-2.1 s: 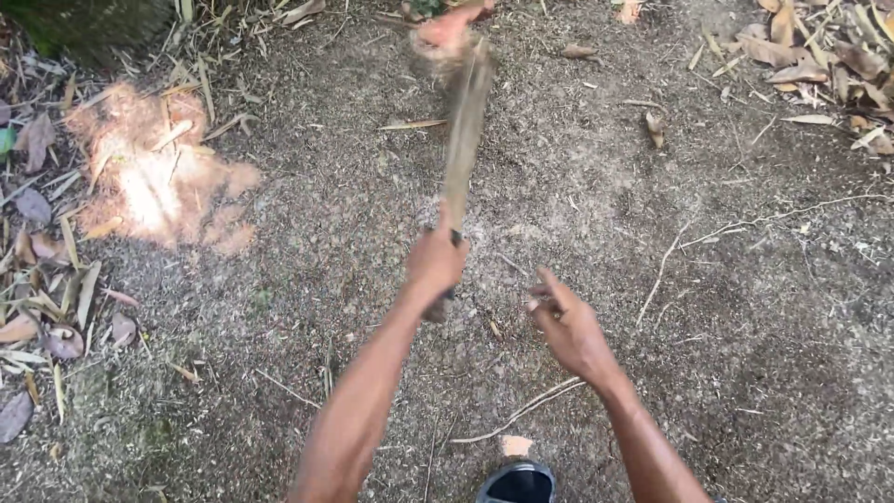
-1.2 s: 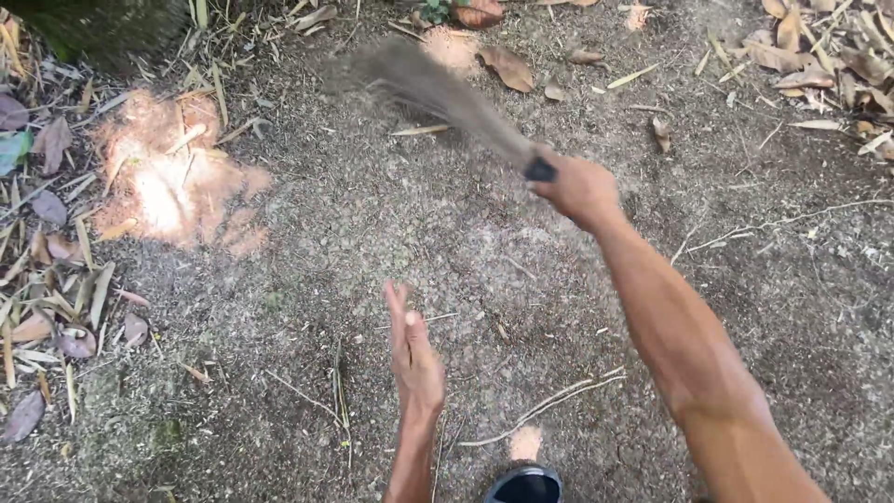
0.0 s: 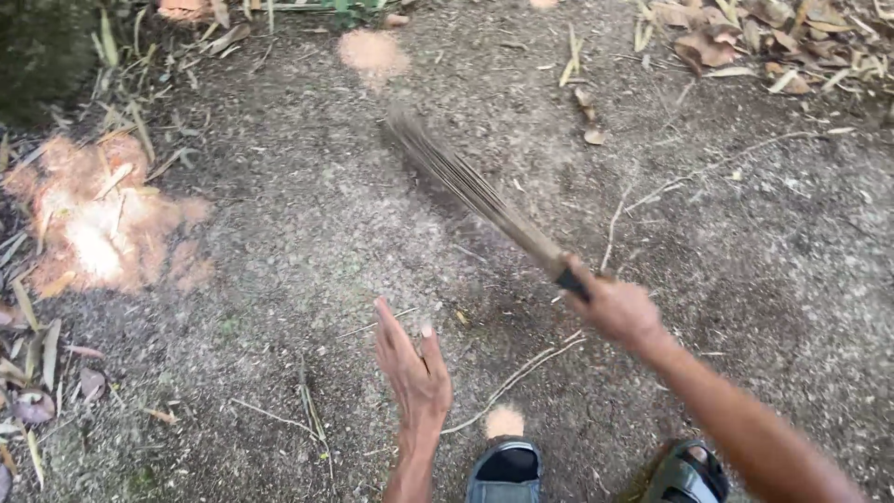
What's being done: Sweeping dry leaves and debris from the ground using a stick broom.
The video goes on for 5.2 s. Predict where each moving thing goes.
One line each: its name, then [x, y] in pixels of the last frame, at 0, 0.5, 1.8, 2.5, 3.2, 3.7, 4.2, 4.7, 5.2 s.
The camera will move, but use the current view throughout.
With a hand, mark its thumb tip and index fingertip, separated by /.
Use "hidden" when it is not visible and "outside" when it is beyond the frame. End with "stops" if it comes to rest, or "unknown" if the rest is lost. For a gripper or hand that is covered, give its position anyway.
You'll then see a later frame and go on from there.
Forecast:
stick broom with black grip: [496, 212] [766, 177] outside outside outside outside outside outside outside
left hand: [423, 329]/[373, 305] [503, 440]/[449, 413] [425, 26]/[364, 18] [341, 56]/[286, 57] [335, 60]/[272, 60] [370, 64]/[308, 40] [414, 57]/[357, 24] [423, 52]/[369, 20] [406, 55]/[349, 25]
right hand: [574, 292]/[580, 250] [856, 270]/[864, 217] [544, 59]/[555, 23] outside [476, 39]/[497, 26] outside [464, 30]/[479, 14] [532, 1]/outside outside

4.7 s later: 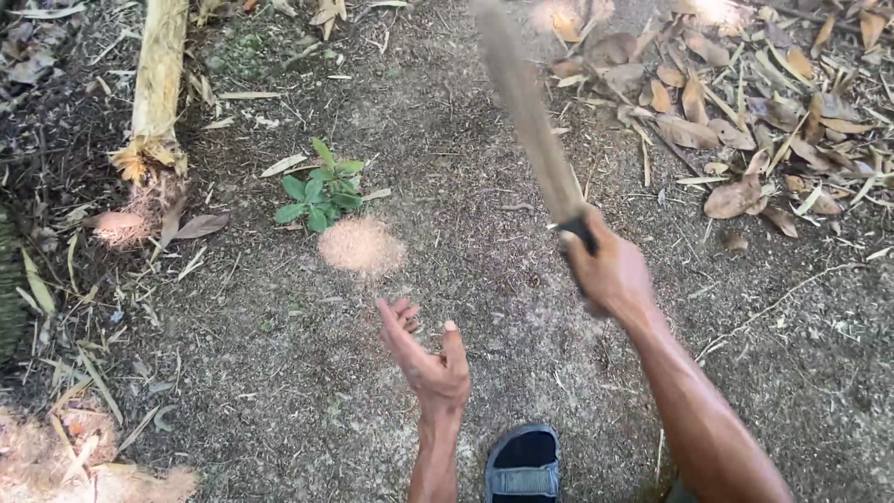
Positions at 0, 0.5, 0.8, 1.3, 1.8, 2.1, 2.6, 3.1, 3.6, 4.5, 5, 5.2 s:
stick broom with black grip: [542, 147] [504, 88] [687, 105] [628, 137] [598, 225] [810, 173] [763, 269] [792, 337] [825, 166] [873, 45] outside outside
pile of dry leaves and twigs: [733, 119] [733, 119] [774, 106] [803, 121] [803, 121] [806, 148] [785, 141] stops
left hand: [448, 325]/[376, 299] [426, 324]/[352, 300] [440, 320]/[369, 297] [491, 315]/[427, 276] [512, 308]/[451, 267] [507, 313]/[448, 270] [521, 314]/[460, 270] [558, 335]/[505, 283] [564, 349]/[510, 302] [754, 231]/[676, 164] [666, 245]/[611, 189] [653, 253]/[597, 197]
right hand: [564, 234]/[575, 212] [549, 159]/[559, 152] [678, 183]/[698, 176] [686, 219]/[700, 212] [688, 299]/[694, 268] [821, 275]/[842, 258] [878, 382]/[867, 344] outside outside outside outside outside

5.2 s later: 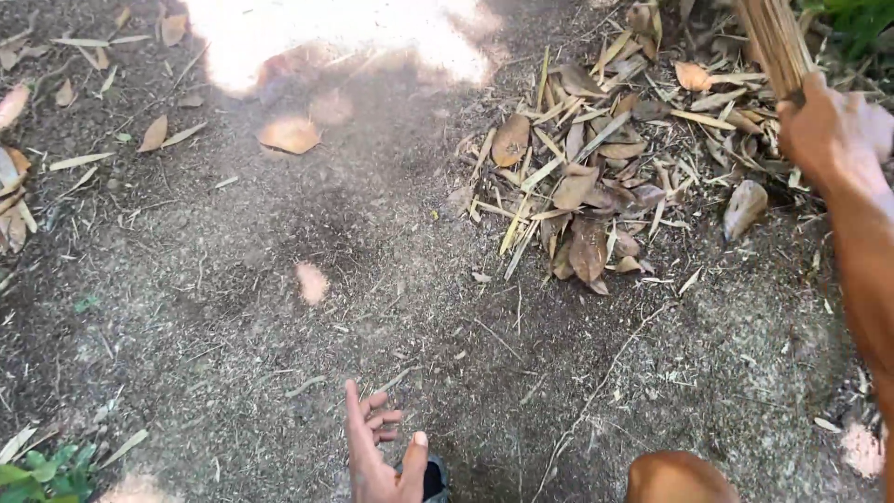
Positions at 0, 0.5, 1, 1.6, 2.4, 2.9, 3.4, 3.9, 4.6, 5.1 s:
stick broom with black grip: [771, 39] [553, 158] [662, 126] [552, 145] [569, 152] [683, 190] [571, 181] [808, 133] [711, 227] [850, 208]
pile of dry leaves and twigs: [580, 168] [580, 168] [580, 168] [580, 168] [580, 168] [595, 194] [646, 211] [639, 203] [662, 203] [699, 212]
left hand: [417, 437]/[344, 385] [444, 438]/[375, 379] [430, 448]/[349, 390] [411, 451]/[329, 395] [408, 441]/[328, 394] [440, 432]/[363, 377] [480, 402]/[421, 342] [436, 423]/[385, 361] [477, 426]/[440, 366] [464, 429]/[416, 370]
right hand: [782, 104]/[804, 99] [635, 226]/[643, 203] [717, 221]/[742, 210] [580, 248]/[598, 223] [586, 243]/[612, 203] [760, 285]/[785, 262] [633, 272]/[642, 254] [811, 213]/[843, 217] [851, 309]/[842, 288] outside

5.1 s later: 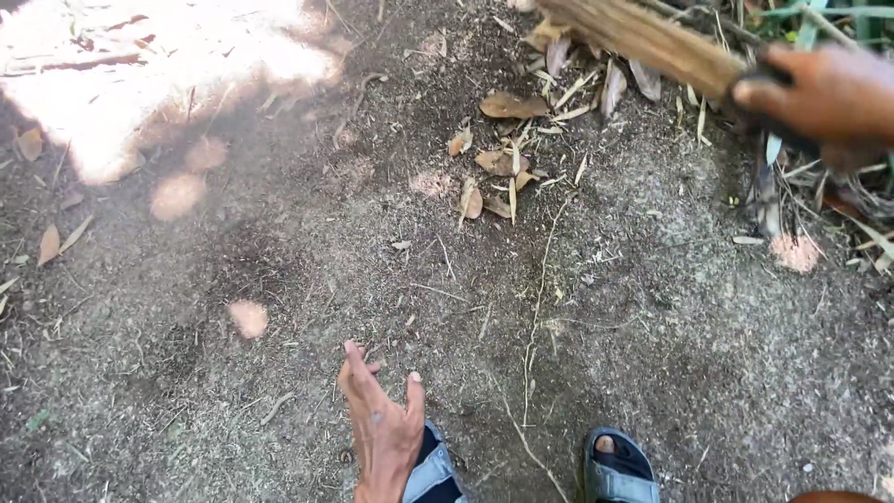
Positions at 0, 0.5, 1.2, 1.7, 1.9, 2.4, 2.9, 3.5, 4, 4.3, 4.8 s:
stick broom with black grip: [664, 49] [568, 244] [558, 307] [677, 228] [665, 235] [582, 146] [530, 68] outside outside [414, 30] outside
pile of dry leaves and twigs: [545, 105] [655, 64] [655, 64] [655, 64] [655, 64] [655, 64] [655, 64] outside outside stops
left hand: [414, 376]/[344, 339] [451, 371]/[391, 326] [431, 367]/[358, 330] [449, 335]/[388, 289] [466, 322]/[410, 272] [428, 328]/[383, 280] [576, 337]/[571, 268] [362, 231]/[314, 204] [364, 239]/[299, 211] [407, 236]/[354, 193] [331, 306]/[266, 275]
right hand: [743, 91]/[768, 73] [699, 296]/[667, 254] [701, 374]/[668, 325] [784, 345]/[786, 293] [775, 320]/[775, 276] [683, 236]/[701, 177] [607, 160]/[617, 113] outside outside [502, 27]/[478, 8] outside

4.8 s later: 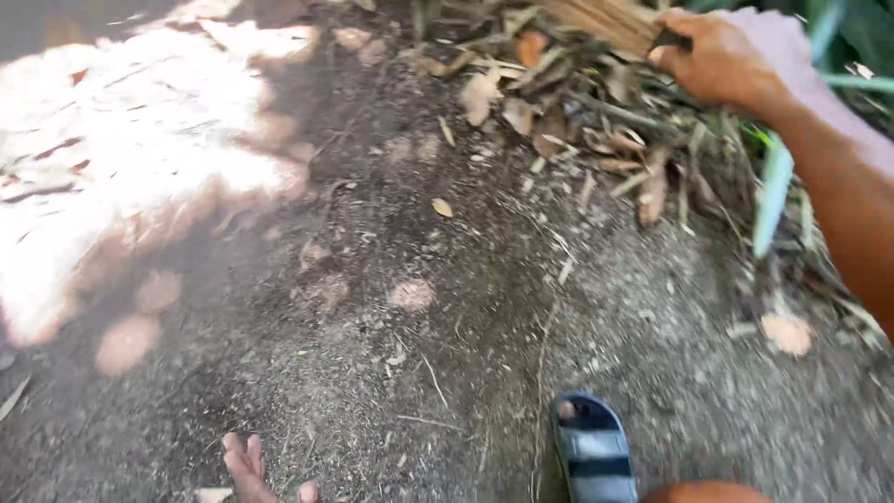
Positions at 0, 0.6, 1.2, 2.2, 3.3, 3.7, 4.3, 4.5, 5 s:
stick broom with black grip: [608, 20] [759, 255] [649, 336] [548, 315] [449, 191] [396, 262] [276, 421] [231, 452] outside
left hand: [306, 477]/[228, 450] [415, 465]/[337, 384] [389, 440]/[302, 400] outside outside outside outside outside unknown
right hand: [648, 65]/[663, 33] [785, 349]/[797, 317] [730, 431]/[728, 381] [638, 376]/[652, 349] [514, 222]/[521, 191] unknown

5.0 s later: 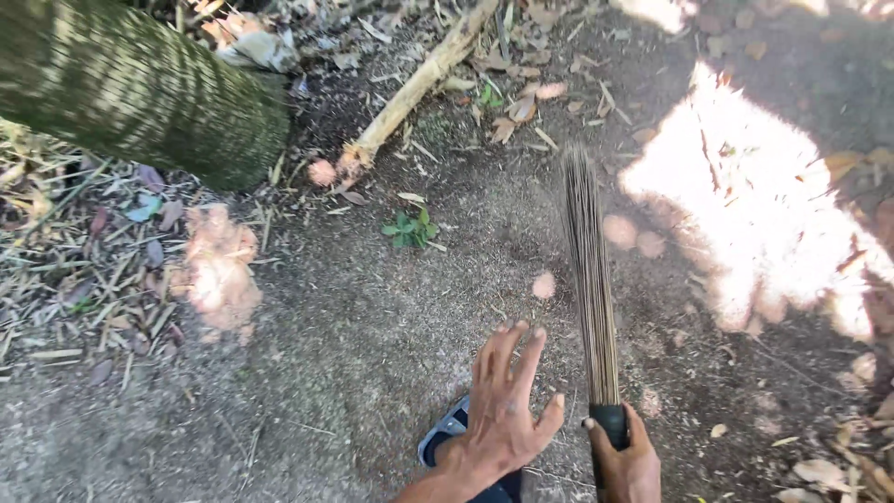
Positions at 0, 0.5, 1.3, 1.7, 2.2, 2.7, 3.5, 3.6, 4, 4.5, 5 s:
stick broom with black grip: [596, 321] [607, 284] [359, 168] [268, 112] [249, 105] [319, 118] [756, 150] [830, 231] outside outside outside
left hand: [559, 397]/[537, 328] [518, 356]/[473, 250] [210, 270]/[141, 194] [158, 236]/[84, 176] [167, 238]/[77, 177] [210, 230]/[133, 161] [564, 261]/[511, 118] [677, 329]/[631, 153] unknown
right hand: [591, 422]/[624, 404] [591, 401]/[611, 392] [371, 269]/[383, 289] [288, 227]/[316, 237] [276, 205]/[303, 215] [330, 204]/[349, 219] [637, 348]/[684, 340] [683, 436]/[719, 419] outside outside outside

